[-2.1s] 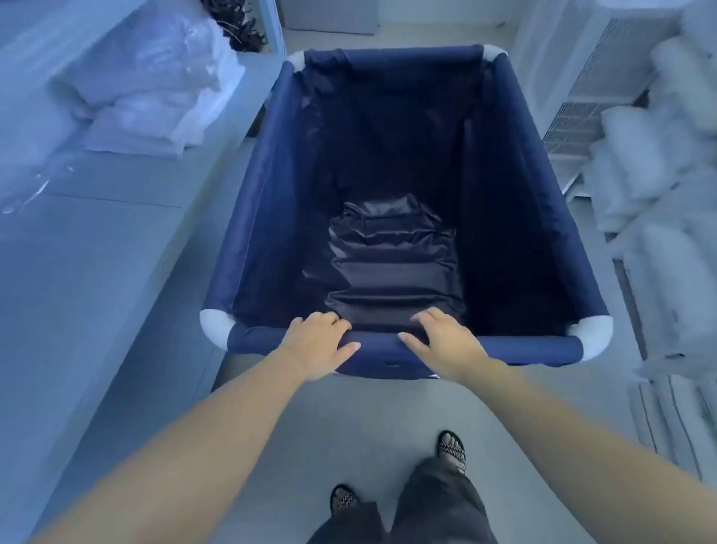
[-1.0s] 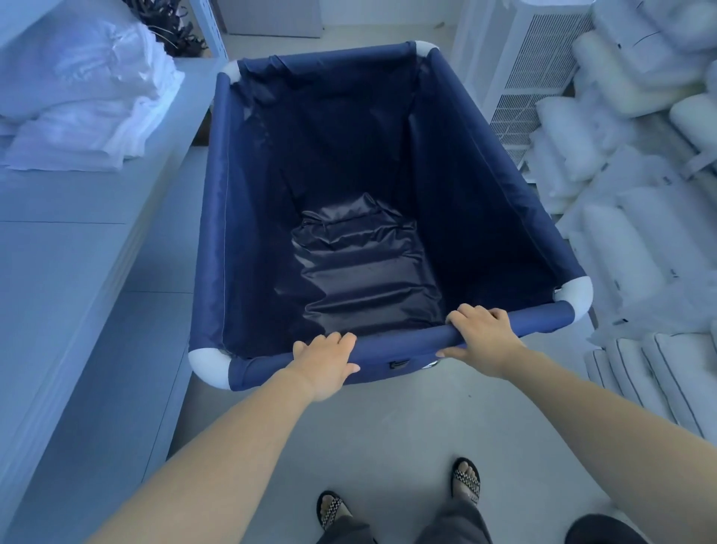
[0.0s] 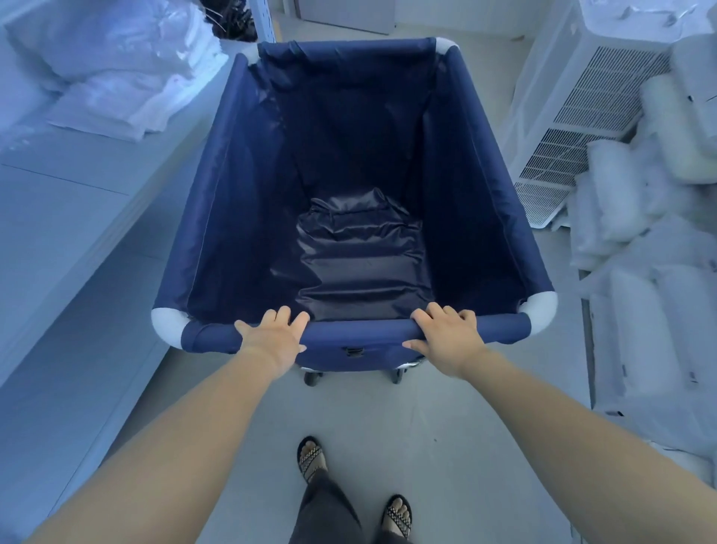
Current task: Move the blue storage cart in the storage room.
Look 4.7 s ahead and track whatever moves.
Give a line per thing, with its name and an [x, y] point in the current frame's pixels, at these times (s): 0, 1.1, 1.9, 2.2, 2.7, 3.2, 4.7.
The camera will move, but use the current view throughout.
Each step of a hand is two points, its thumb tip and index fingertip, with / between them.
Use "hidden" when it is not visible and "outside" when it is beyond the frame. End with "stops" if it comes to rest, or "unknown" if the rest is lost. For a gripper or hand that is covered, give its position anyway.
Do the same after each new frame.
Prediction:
blue fabric storage cart: [355, 196] [330, 98] [328, 52] [319, 42] [319, 27] [341, 8] outside
left hand: [300, 340]/[300, 319] [278, 208]/[294, 193] [282, 151]/[286, 140] [273, 134]/[279, 125] [274, 111]/[276, 106] [301, 87]/[303, 83] [314, 46]/[324, 38]
right hand: [404, 337]/[416, 321] [360, 212]/[374, 204] [347, 154]/[363, 156] [335, 140]/[351, 142] [330, 122]/[348, 123] [354, 93]/[370, 94] [366, 44]/[380, 47]

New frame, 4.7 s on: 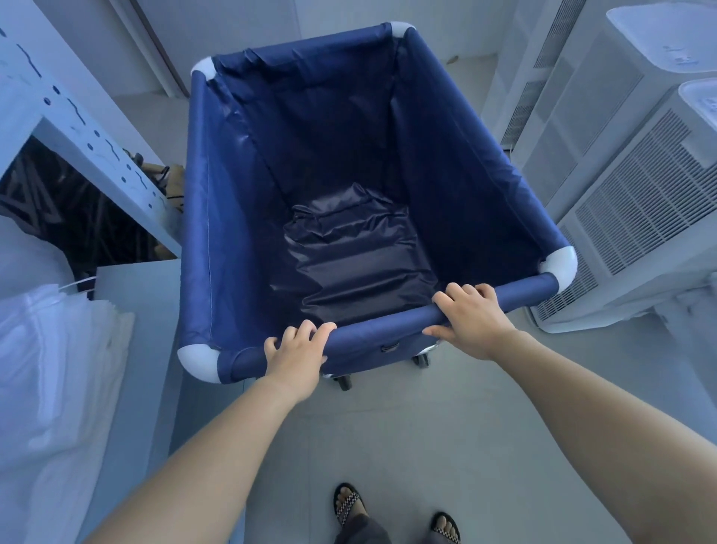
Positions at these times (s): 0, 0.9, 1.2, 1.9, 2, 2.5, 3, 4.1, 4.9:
blue fabric storage cart: [345, 195] [345, 104] [346, 81] [317, 24] [315, 18] outside outside outside outside
left hand: [319, 347]/[329, 320] [332, 225]/[339, 208] [339, 195]/[345, 180] [317, 121]/[320, 109] [317, 113]/[319, 101] [334, 76]/[332, 69] [345, 46]/[340, 38] outside outside
right hand: [425, 326]/[440, 306] [417, 196]/[420, 184] [419, 166]/[420, 155] [380, 92]/[382, 86] [378, 84]/[379, 79] [386, 44]/[382, 42] [385, 13]/[379, 12] outside outside

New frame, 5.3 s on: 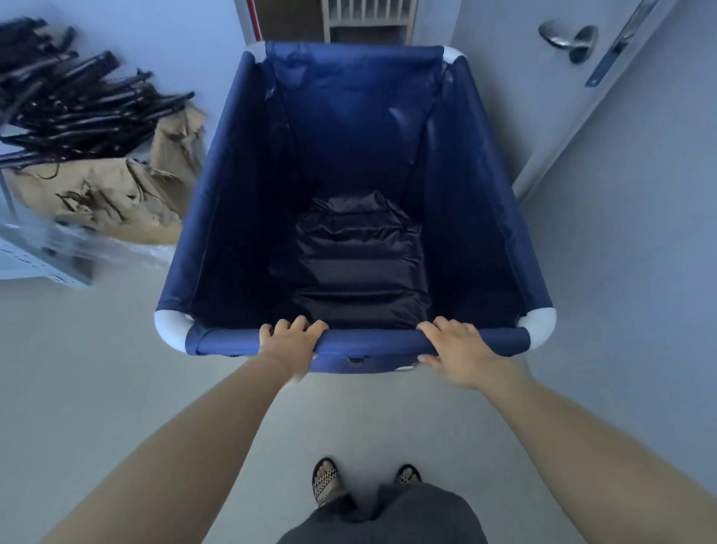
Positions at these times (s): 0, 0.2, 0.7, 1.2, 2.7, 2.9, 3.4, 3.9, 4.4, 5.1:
blue fabric storage cart: [356, 202] [366, 207] [391, 238] [413, 272] [462, 361] [460, 373] [470, 402] [470, 420] [471, 409] [471, 370]
left hand: [309, 346]/[322, 320] [330, 365]/[342, 332] [417, 439]/[427, 391] [478, 513]/[481, 464] outside outside outside outside outside outside
right hand: [416, 352]/[417, 325] [447, 358]/[441, 334] [542, 402]/[525, 372] [601, 473]/[588, 437] outside outside outside outside outside outside

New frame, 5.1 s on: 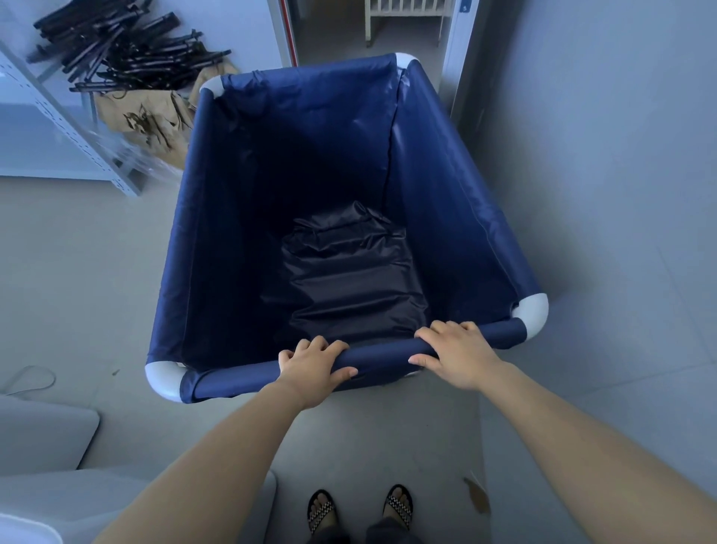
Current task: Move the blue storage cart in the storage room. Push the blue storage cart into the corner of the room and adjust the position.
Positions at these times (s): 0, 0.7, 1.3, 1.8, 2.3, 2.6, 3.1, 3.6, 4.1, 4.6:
blue fabric storage cart: [336, 215] [344, 217] [351, 223] [359, 231] [359, 227] [365, 221] [365, 221] [360, 206] [352, 212] [340, 240]
left hand: [353, 362]/[346, 342] [332, 378]/[336, 348] [337, 380]/[345, 349] [293, 339]/[307, 321] [344, 295]/[361, 281] [358, 267]/[374, 260] [299, 227]/[317, 225] [234, 232]/[252, 238] [219, 233]/[242, 232] [194, 255]/[215, 255]
right hand: [409, 354]/[417, 334] [433, 351]/[437, 334] [395, 380]/[394, 354] [443, 371]/[446, 336] [428, 348]/[429, 336] [384, 307]/[401, 300] [317, 265]/[335, 265] [249, 260]/[261, 266] [218, 274]/[242, 282] [185, 304]/[208, 313]

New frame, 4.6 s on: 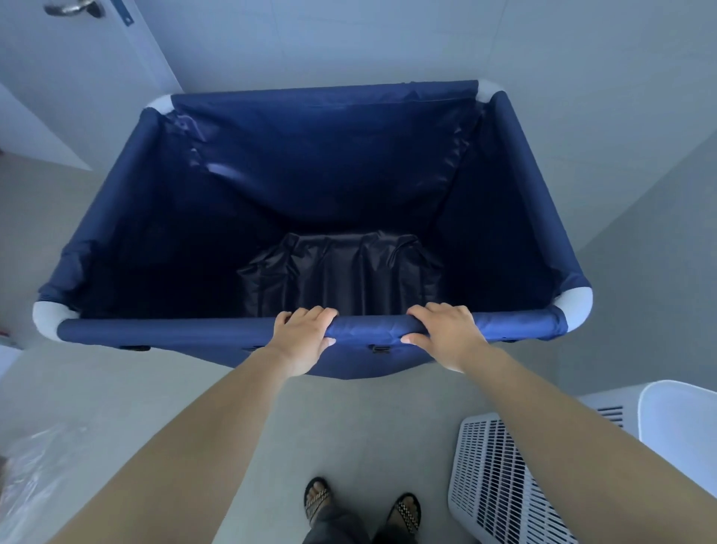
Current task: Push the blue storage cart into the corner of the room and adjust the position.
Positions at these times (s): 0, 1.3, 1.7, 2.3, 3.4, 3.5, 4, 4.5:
blue fabric storage cart: [325, 222] [335, 237] [345, 240] [362, 229] [458, 225] [461, 227] [433, 224] [373, 223]
left hand: [331, 331]/[334, 310] [223, 346]/[236, 325] [227, 348]/[245, 330] [277, 339]/[292, 320] [359, 340]/[371, 317] [355, 339]/[365, 321] [323, 333]/[343, 319] [246, 331]/[269, 317]
right hand: [402, 330]/[409, 315] [308, 366]/[338, 352] [318, 375]/[346, 360] [372, 350]/[394, 332] [442, 349]/[450, 326] [445, 350]/[452, 327] [423, 343]/[434, 320] [343, 341]/[361, 319]

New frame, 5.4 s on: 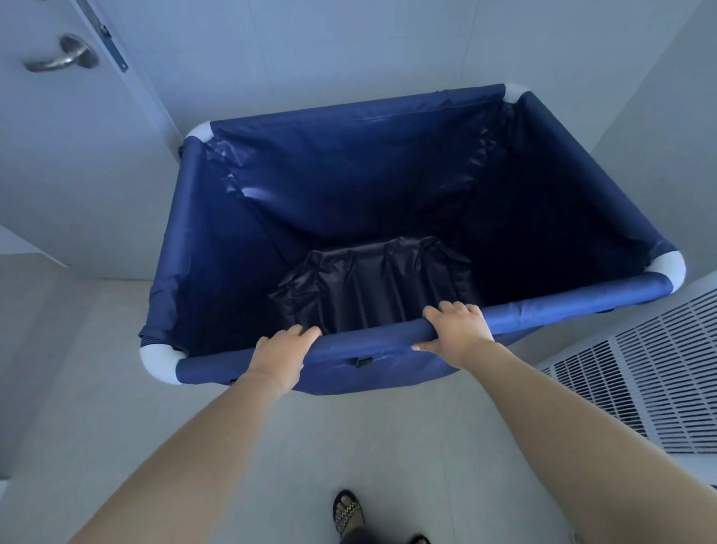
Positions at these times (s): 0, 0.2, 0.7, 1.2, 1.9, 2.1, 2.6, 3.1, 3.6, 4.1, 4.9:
blue fabric storage cart: [383, 233] [376, 236] [357, 236] [357, 236] [353, 239] [355, 234] [358, 229] [356, 224] [359, 218] [356, 210] [338, 204]
left hand: [296, 357]/[316, 332] [295, 360]/[310, 331] [218, 337]/[236, 317] [179, 259]/[203, 249] [168, 234]/[191, 239] [176, 241]/[200, 244] [180, 221]/[199, 230] [182, 208]/[195, 222] [193, 194]/[206, 208] [193, 175]/[208, 191] [175, 183]/[188, 195]
right hand: [411, 341]/[428, 319] [379, 351]/[390, 318] [254, 336]/[282, 327] [213, 278]/[242, 275] [158, 264]/[179, 278] [159, 261]/[183, 280] [167, 270]/[185, 279] [171, 267]/[183, 272] [172, 249]/[192, 261] [175, 232]/[193, 239] [152, 240]/[172, 248]

